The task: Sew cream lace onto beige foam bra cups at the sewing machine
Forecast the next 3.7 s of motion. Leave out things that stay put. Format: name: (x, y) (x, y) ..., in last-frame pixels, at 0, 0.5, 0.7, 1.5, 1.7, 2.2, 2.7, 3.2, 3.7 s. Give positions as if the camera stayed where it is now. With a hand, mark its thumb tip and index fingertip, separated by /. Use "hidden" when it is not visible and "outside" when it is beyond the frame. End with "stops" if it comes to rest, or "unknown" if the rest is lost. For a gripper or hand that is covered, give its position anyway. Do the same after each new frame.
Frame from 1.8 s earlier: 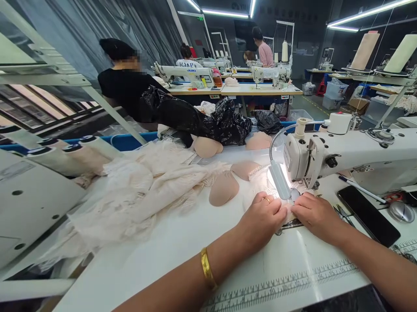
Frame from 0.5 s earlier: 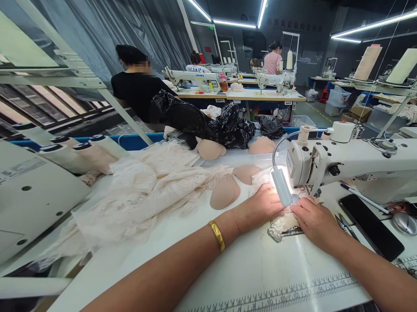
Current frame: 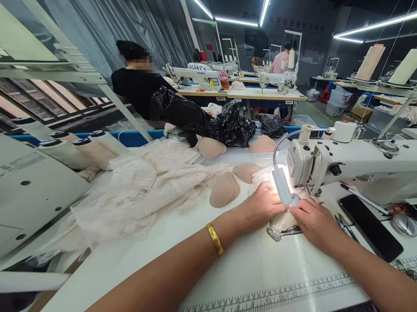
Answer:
cream lace piece with beige foam bra cups: (268, 181) (266, 177) (263, 178) (247, 269) (262, 276) (271, 270) (278, 265) (282, 238) (291, 239)
left hand: (281, 206)/(288, 211) (273, 200)/(279, 205) (268, 202)/(277, 206) (245, 270)/(252, 245) (259, 289)/(267, 247) (262, 256)/(262, 248) (265, 249)/(270, 242) (285, 262)/(294, 249) (268, 239)/(279, 253)
right hand: (300, 212)/(293, 217) (298, 212)/(292, 215) (294, 214)/(291, 218) (259, 290)/(261, 259) (280, 263)/(274, 232) (283, 270)/(291, 224) (285, 265)/(297, 219) (294, 254)/(294, 218) (304, 217)/(294, 227)

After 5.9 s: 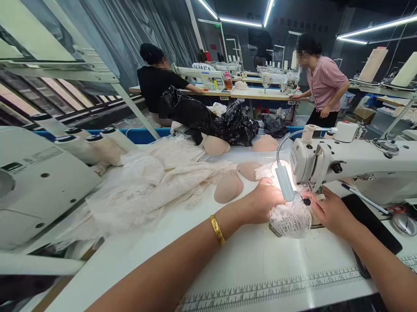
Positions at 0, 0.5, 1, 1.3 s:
cream lace piece with beige foam bra cups: (289, 213) (289, 214) (286, 203) (288, 206)
left hand: (282, 213)/(289, 214) (278, 213)/(287, 215) (285, 241)/(280, 218) (278, 236)/(279, 224)
right hand: (314, 202)/(305, 204) (314, 202)/(303, 201) (301, 213)/(296, 217) (308, 212)/(301, 211)

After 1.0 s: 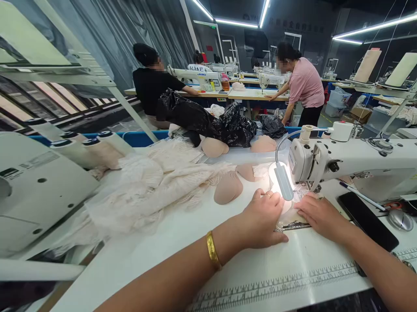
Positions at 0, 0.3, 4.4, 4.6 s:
cream lace piece with beige foam bra cups: (285, 202) (287, 205) (270, 173) (270, 175)
left hand: (286, 239)/(280, 217) (278, 235)/(279, 223) (281, 201)/(281, 207) unknown
right hand: (301, 211)/(295, 215) (307, 210)/(300, 210) (300, 208)/(294, 206) (300, 206)/(295, 204)

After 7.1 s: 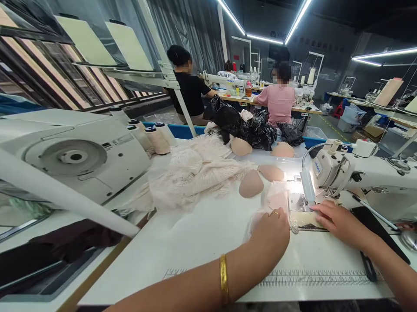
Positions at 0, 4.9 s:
cream lace piece with beige foam bra cups: (274, 203) (292, 244)
black thread snips: (367, 265) (317, 238)
left hand: (276, 236)/(284, 223) (293, 225)/(291, 226)
right hand: (316, 218)/(309, 213) (298, 237)/(299, 231)

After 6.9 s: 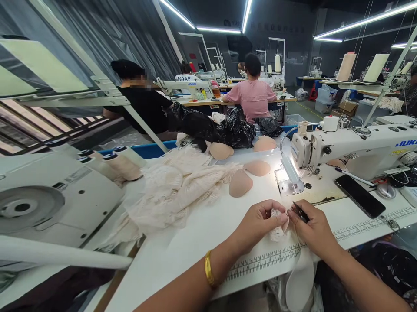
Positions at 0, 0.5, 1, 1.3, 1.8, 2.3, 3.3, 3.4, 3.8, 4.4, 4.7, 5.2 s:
cream lace piece with beige foam bra cups: (288, 243) (282, 240) (279, 235) stops
black thread snips: (300, 211) (292, 202) (292, 202) (287, 205) (285, 204) (282, 204) stops
left hand: (290, 215)/(285, 215) (274, 202)/(273, 207) (276, 201)/(272, 207) (275, 201)/(273, 206) (275, 202)/(273, 207) (275, 202)/(273, 208) (277, 203)/(274, 210) stops
right hand: (289, 211)/(292, 217) (278, 206)/(281, 207) (283, 204)/(284, 200) (285, 207)/(283, 202) (284, 206)/(282, 202) (285, 206)/(281, 202) (286, 205)/(282, 205) (286, 205)/(282, 205) (286, 206)/(282, 205) (286, 207)/(283, 207) stops

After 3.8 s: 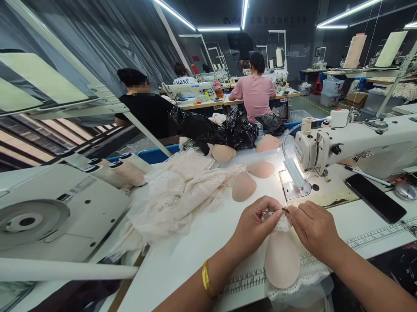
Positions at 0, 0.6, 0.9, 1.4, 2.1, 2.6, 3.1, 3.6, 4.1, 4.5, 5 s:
black thread snips: (287, 211) (288, 212) (287, 212) (287, 212) (300, 211) (300, 211) (297, 215) (294, 216) (288, 216) (292, 212) (297, 216)
left hand: (281, 210)/(279, 217) (282, 211)/(280, 218) (281, 213)/(279, 219) (282, 212)/(279, 219) (283, 216)/(280, 221) (285, 215)/(282, 220) (284, 212)/(277, 214) (283, 210)/(276, 212) (283, 210)/(276, 211) stops
right hand: (292, 212)/(287, 211) (292, 214)/(288, 214) (292, 213)/(287, 213) (292, 213)/(288, 216) (289, 215)/(296, 221) (289, 213)/(292, 219) (291, 217)/(289, 208) (290, 219)/(283, 204) (290, 219)/(278, 210) (290, 218)/(282, 210) (288, 218)/(286, 209)

